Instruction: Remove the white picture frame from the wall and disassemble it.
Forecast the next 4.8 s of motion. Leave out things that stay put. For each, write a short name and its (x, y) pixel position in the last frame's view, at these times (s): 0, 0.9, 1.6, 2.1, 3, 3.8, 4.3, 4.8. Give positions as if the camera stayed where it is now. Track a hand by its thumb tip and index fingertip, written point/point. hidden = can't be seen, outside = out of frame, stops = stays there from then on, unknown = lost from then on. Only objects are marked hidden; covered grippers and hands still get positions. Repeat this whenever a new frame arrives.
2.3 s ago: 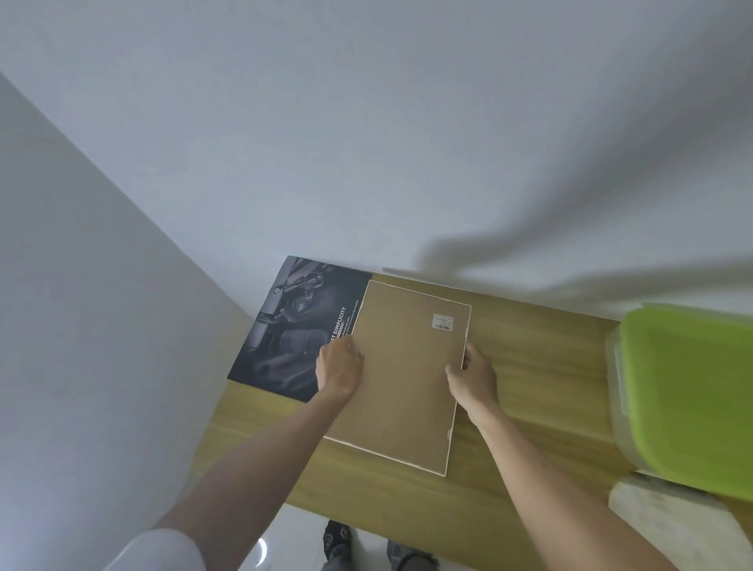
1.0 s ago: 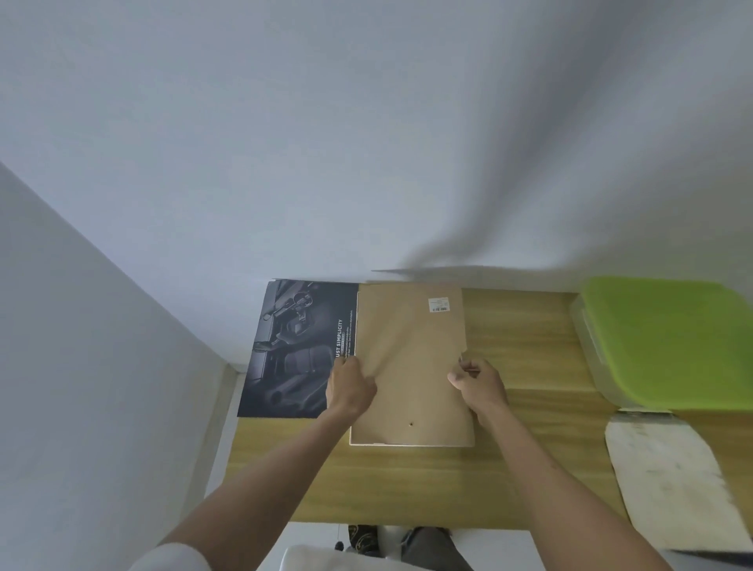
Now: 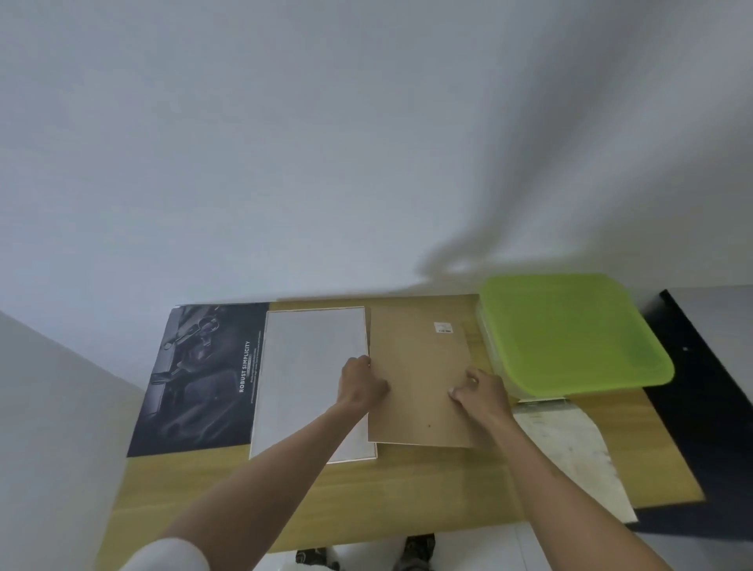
large brown backing board: (421, 374) (444, 370) stops
white paper sheet: (312, 379) (312, 379) (312, 379) (316, 385) (332, 405) (436, 436) (520, 469) (572, 449)
left hand: (384, 386)/(378, 375) (418, 412)/(408, 388) (310, 408)/(278, 374) (292, 420)/(274, 384) (263, 426)/(268, 398) (360, 461)/(360, 432) (463, 473)/(457, 449) (524, 444)/(514, 416)
right hand: (451, 392)/(467, 372) (462, 398)/(473, 368) (369, 404)/(377, 378) (338, 407)/(350, 395) (369, 400)/(377, 388) (508, 422)/(502, 400) (609, 463)/(602, 428) (673, 455)/(661, 419)

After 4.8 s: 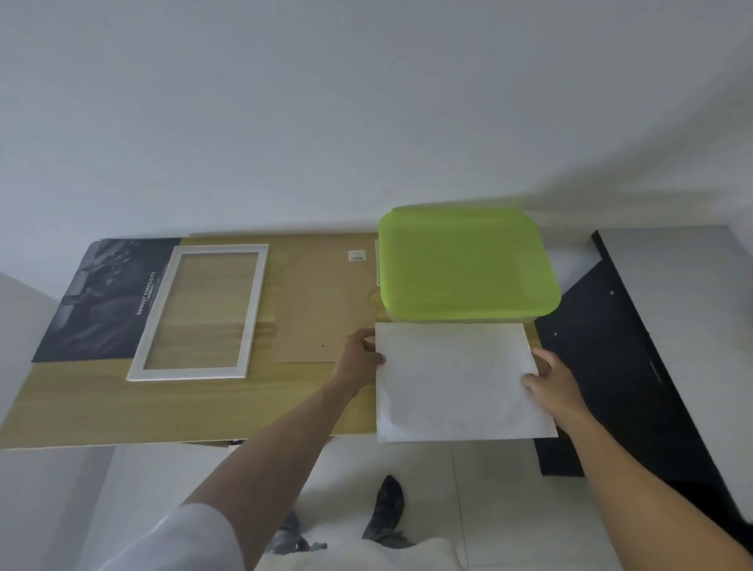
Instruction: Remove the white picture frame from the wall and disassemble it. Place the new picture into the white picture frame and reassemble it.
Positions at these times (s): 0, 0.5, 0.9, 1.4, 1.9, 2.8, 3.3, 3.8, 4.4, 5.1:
white paper sheet: (459, 381) (455, 383) (455, 366) stops
double-sided car picture: (108, 299) (108, 299) (108, 299) (108, 299) (108, 299) (110, 296) (80, 285) (175, 306) (205, 311) (204, 312)
left hand: (378, 364)/(379, 340) (403, 390)/(399, 363) (403, 384)/(402, 356) (310, 341)/(303, 324) (148, 316)/(143, 307) (37, 326)/(41, 311) (3, 325)/outside (102, 326)/(107, 311) (142, 338)/(147, 324) (145, 338)/(154, 319)
right hand: (528, 381)/(529, 349) (489, 384)/(492, 360) (489, 379)/(491, 353) (368, 358)/(370, 337) (202, 323)/(210, 305) (109, 332)/(122, 325) (120, 289)/(147, 276) (210, 310)/(222, 295) (242, 317)/(256, 294) (243, 317)/(254, 295)

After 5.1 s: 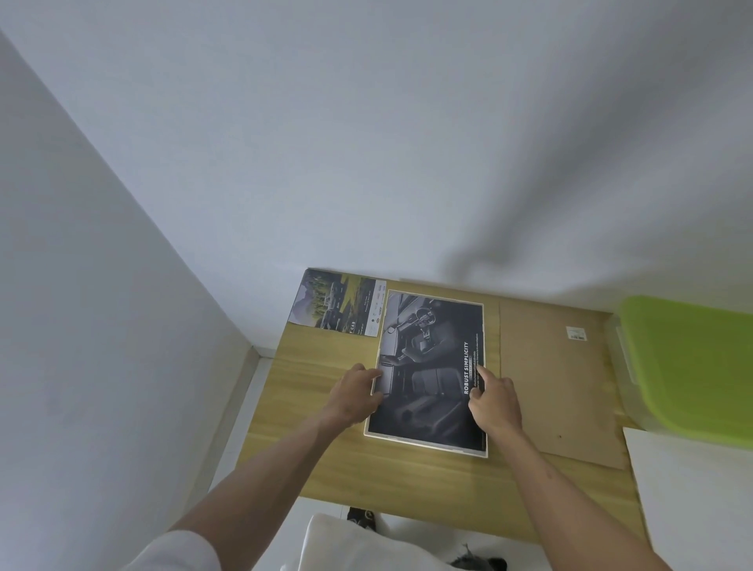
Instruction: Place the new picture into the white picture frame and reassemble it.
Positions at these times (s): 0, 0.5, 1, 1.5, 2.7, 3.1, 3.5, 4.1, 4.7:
large brown backing board: (557, 381) (557, 381) (557, 381) (554, 381) (430, 361) (432, 369) stops
left hand: (381, 392)/(381, 370) (378, 391)/(382, 371) (449, 367)/(441, 352) (528, 392)/(505, 374) (377, 395)/(380, 357) (373, 400)/(379, 367) (378, 404)/(377, 373) (380, 403)/(394, 329) (381, 394)/(400, 322)
right hand: (478, 388)/(482, 363) (478, 389)/(482, 362) (535, 394)/(543, 372) (603, 424)/(615, 402) (470, 411)/(488, 389) (472, 422)/(489, 402) (467, 429)/(485, 412) (468, 425)/(478, 355) (468, 426)/(470, 343)

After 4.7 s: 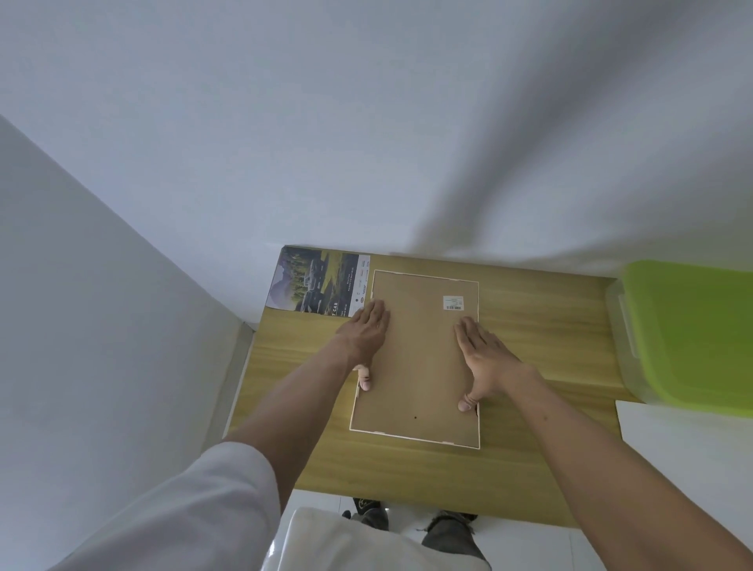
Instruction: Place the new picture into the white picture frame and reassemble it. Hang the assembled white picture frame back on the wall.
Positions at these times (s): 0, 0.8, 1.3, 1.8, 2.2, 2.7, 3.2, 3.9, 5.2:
large brown backing board: (420, 356) (419, 358) (425, 371) (491, 347) (678, 367) hidden hidden hidden hidden
large white picture frame: (419, 358) (419, 358) (425, 371) (485, 341) (621, 352) outside outside outside outside
left hand: (366, 381)/(385, 303) (368, 387)/(383, 306) (386, 342)/(360, 328) (435, 328)/(428, 327) (652, 343)/(608, 392) outside unknown
right hand: (458, 409)/(460, 321) (463, 410)/(462, 326) (470, 360)/(493, 364) (550, 347)/(559, 329) outside unknown

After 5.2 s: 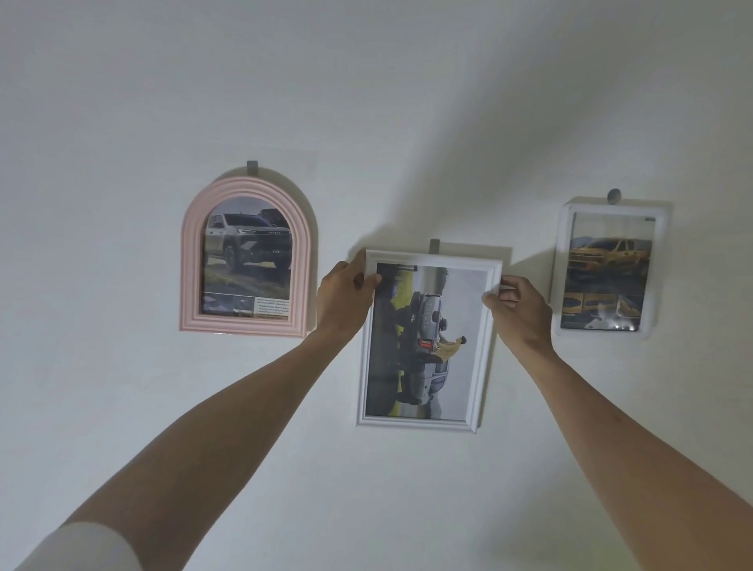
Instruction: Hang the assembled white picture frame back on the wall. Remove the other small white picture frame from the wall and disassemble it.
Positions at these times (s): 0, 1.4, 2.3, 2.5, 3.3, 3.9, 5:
small white picture frame: (609, 270) (609, 270) (609, 270) (609, 270) (609, 271) (601, 289) outside
left hand: (375, 272)/(369, 253) (377, 269)/(361, 244) (380, 392)/(358, 377) (431, 361)/(415, 349) (572, 275)/(559, 260) (562, 287)/(549, 270) outside
right hand: (490, 296)/(495, 284) (487, 298)/(500, 285) (473, 403)/(502, 384) (511, 380)/(535, 362) (660, 288)/(671, 276) (652, 314)/(659, 301) outside

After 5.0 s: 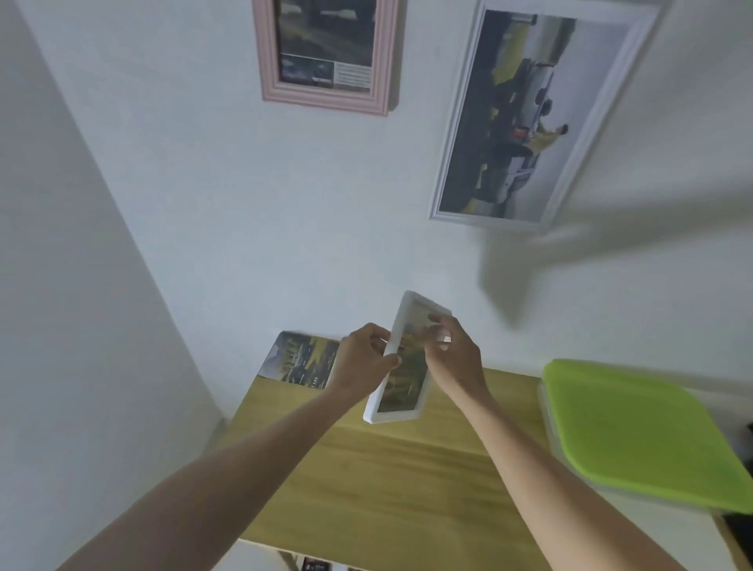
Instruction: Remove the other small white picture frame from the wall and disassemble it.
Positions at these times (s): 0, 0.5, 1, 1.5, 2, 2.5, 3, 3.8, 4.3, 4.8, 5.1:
small white picture frame: (406, 359) (399, 364) (409, 372) (391, 392) (377, 428) (385, 440) (381, 458) (365, 462) stops
small brown backing with stand: hidden (402, 361) (412, 369) (394, 389) (377, 422) (385, 432) (381, 444) (424, 428) (487, 422) stops
left hand: (399, 359)/(392, 343) (392, 347)/(378, 323) (382, 346)/(377, 303) (367, 364)/(361, 330) (352, 396)/(338, 394) (359, 420)/(356, 416) (355, 433)/(351, 426) (401, 434)/(398, 413) (464, 437)/(462, 411) (470, 438)/(466, 413) (471, 434)/(465, 414)
right hand: (421, 327)/(426, 318) (434, 331)/(427, 320) (456, 343)/(455, 318) (433, 356)/(436, 340) (405, 411)/(408, 390) (417, 434)/(424, 416) (412, 443)/(418, 438) (447, 435)/(450, 431) (512, 438)/(518, 425) (503, 440)/(514, 429) (501, 441)/(512, 427)

